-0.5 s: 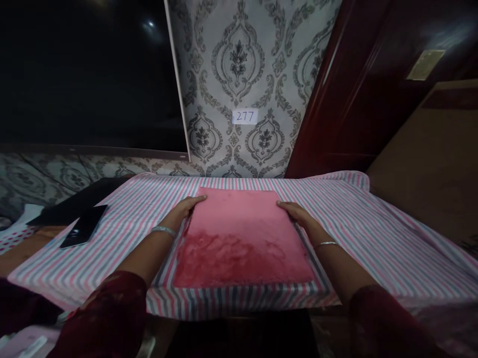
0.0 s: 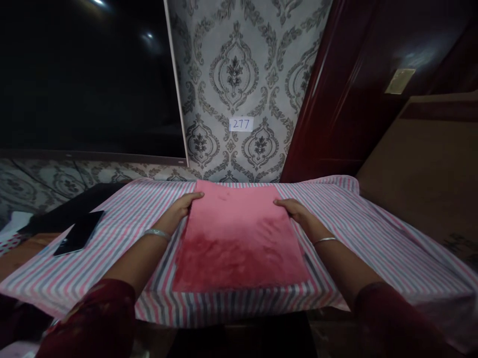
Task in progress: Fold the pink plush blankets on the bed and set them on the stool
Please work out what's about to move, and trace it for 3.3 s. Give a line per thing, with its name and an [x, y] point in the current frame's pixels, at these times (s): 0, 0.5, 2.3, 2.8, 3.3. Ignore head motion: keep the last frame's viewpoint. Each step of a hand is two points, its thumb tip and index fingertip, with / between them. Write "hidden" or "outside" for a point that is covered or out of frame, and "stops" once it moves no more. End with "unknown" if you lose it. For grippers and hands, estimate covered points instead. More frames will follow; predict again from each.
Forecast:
pink plush blanket: [239, 236] [240, 175] hidden [226, 218] [228, 239]
left hand: [207, 196]/[205, 196] [186, 182]/[181, 170] unknown
right hand: [272, 202]/[275, 205] [292, 185]/[294, 181] unknown

